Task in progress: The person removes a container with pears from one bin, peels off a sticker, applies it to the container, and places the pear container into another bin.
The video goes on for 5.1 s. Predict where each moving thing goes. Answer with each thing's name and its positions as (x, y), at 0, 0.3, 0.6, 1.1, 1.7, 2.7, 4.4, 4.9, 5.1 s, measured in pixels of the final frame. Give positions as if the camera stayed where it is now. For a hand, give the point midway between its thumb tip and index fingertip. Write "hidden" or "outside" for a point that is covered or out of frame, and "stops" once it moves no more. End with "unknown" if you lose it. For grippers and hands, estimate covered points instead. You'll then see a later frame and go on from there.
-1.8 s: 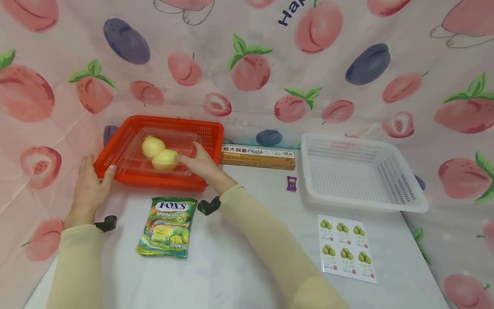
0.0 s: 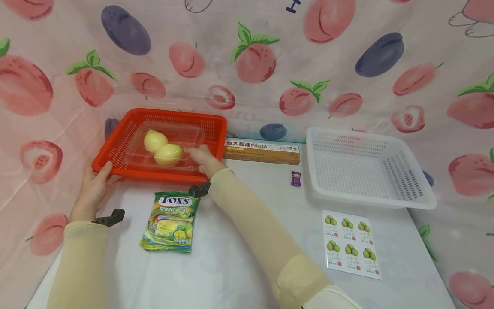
clear plastic container with two pears: (163, 148) (162, 144) (157, 139) (168, 135) (210, 151) (259, 201) (263, 213) stops
left hand: (113, 157) (113, 158) (112, 158) (113, 157) (111, 158) (110, 158) (94, 156) (150, 156) (179, 170)
right hand: (189, 148) (186, 144) (186, 139) (203, 133) (249, 147) (300, 201) (300, 213) (335, 211) (343, 214)

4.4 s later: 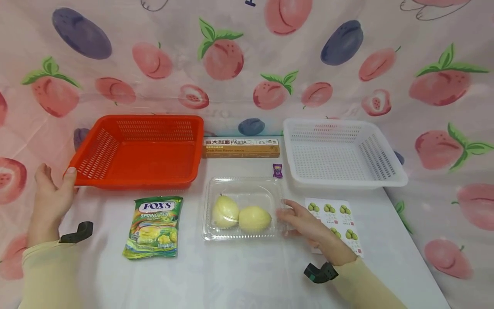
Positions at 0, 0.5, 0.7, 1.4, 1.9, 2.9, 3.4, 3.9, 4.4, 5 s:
pear label sticker: (313, 210) (313, 210) (313, 210) (313, 210) (313, 210) (313, 211) (315, 210) (310, 207) (280, 197) (250, 194)
left hand: (61, 168) (120, 162) (152, 174) (202, 204) (209, 200) (209, 201) (209, 202) (210, 202) (213, 190) (244, 191)
right hand: (281, 205) (314, 199) (322, 201) (315, 206) (314, 210) (319, 205) (320, 205) (315, 200) (286, 190) (259, 188)

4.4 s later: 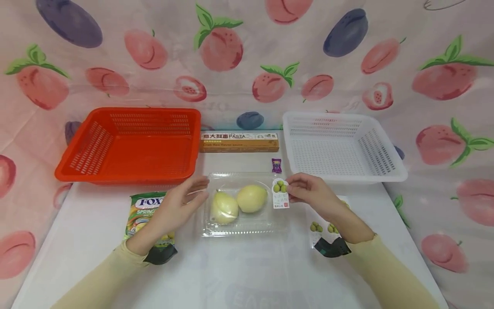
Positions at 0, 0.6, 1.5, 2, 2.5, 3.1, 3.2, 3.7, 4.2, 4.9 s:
pear label sticker: (280, 194) (250, 191) (246, 192) stops
left hand: (211, 187) (243, 188) (240, 189) (238, 192) (239, 193) (224, 183) (216, 183) (201, 191) (203, 194) (211, 199)
right hand: (286, 187) (258, 184) (254, 187) (252, 185) (251, 187) (290, 172) (310, 167) (398, 150) (402, 162) (396, 163)

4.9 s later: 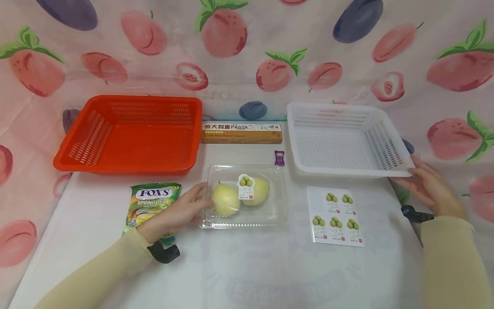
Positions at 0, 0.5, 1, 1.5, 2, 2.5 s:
clear plastic container with two pears: (245, 197) (247, 183) (296, 147) (343, 129) (347, 136) hidden
pear label sticker: (246, 187) (253, 174) (301, 137) (349, 115) (351, 122) hidden
left hand: (212, 192) (214, 177) (260, 140) (308, 123) (323, 128) unknown

